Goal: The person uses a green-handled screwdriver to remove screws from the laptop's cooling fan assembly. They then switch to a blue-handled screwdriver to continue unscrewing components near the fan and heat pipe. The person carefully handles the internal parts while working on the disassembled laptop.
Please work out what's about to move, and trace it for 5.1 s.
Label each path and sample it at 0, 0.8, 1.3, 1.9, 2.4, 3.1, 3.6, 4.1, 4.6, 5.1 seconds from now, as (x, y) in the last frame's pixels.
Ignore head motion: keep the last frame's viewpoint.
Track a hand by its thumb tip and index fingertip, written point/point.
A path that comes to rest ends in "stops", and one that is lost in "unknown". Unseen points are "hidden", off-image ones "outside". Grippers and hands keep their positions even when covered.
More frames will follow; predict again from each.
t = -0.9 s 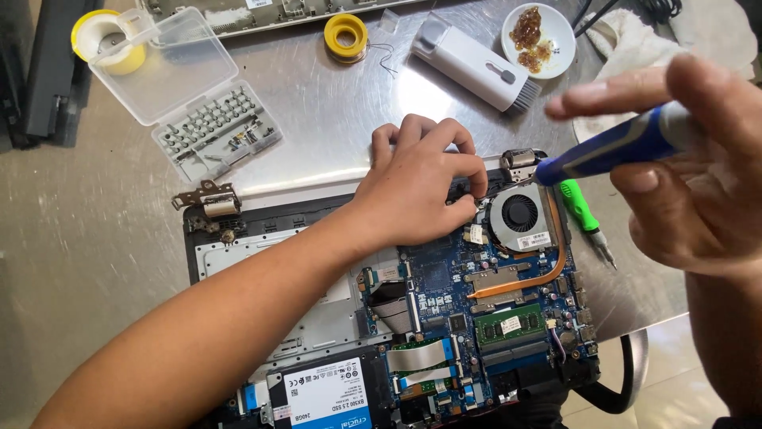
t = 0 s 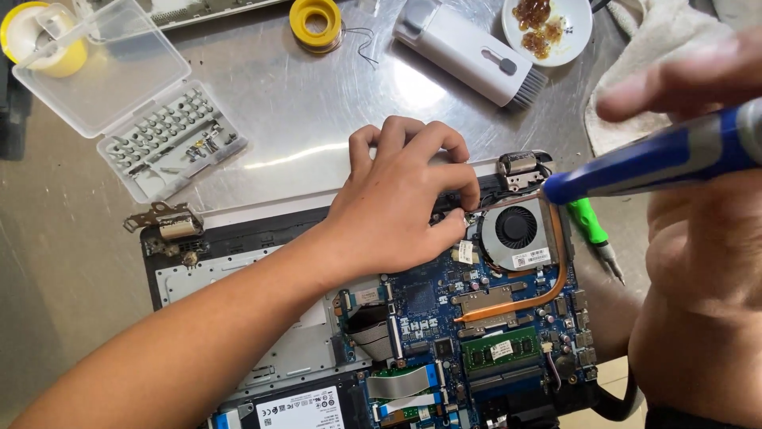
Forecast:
blue-handled screwdriver: (637, 164) (637, 169) (626, 156) (630, 164) (633, 157) (635, 167) (624, 157) (625, 159) (624, 161) (681, 153)
small wireless card with white label: (469, 219) (469, 218) (467, 218) (468, 215) (466, 217) (466, 219) (464, 217) (454, 224) stops
left hand: (458, 215)/(463, 219) (450, 215)/(456, 203) (451, 215)/(458, 203) (453, 215)/(460, 204) (450, 215)/(458, 204) (450, 211)/(460, 200) (450, 214)/(460, 201) (442, 199)/(465, 197) (443, 193)/(468, 193) (444, 195)/(462, 207)
right hand: (737, 173)/(688, 29) (665, 175)/(696, 98) (700, 160)/(675, 71) (700, 170)/(669, 93) (689, 169)/(688, 75) (714, 154)/(694, 97) (684, 170)/(625, 115) (653, 154)/(660, 101) (637, 167)/(657, 111) (696, 145)/(666, 127)

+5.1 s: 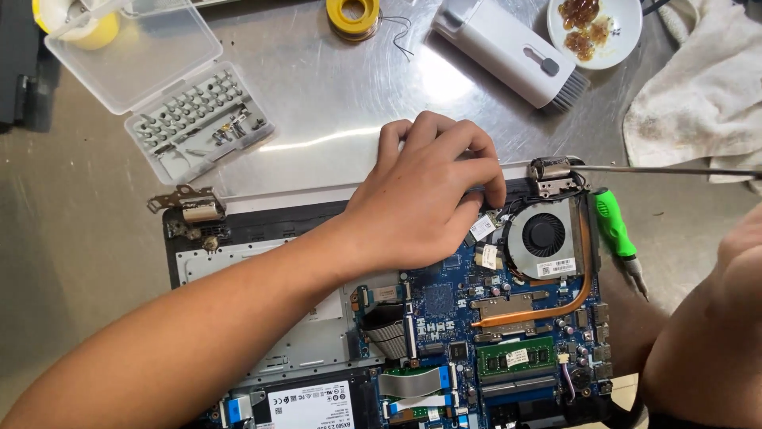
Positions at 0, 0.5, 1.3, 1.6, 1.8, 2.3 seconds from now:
blue-handled screwdriver: (732, 173) (730, 93) (695, 178) (680, 215) stops
small wireless card with white label: (483, 226) (486, 230) (489, 267) (478, 269) (477, 270) (476, 252)
left hand: (475, 199)/(493, 213) (496, 227)/(497, 208) outside/(159, 420) outside outside outside
right hand: (756, 168)/(721, 144) (691, 88)/(721, 72) (537, 288)/(535, 235) (499, 300)/(510, 283) (502, 295)/(513, 287) (493, 279)/(503, 265)

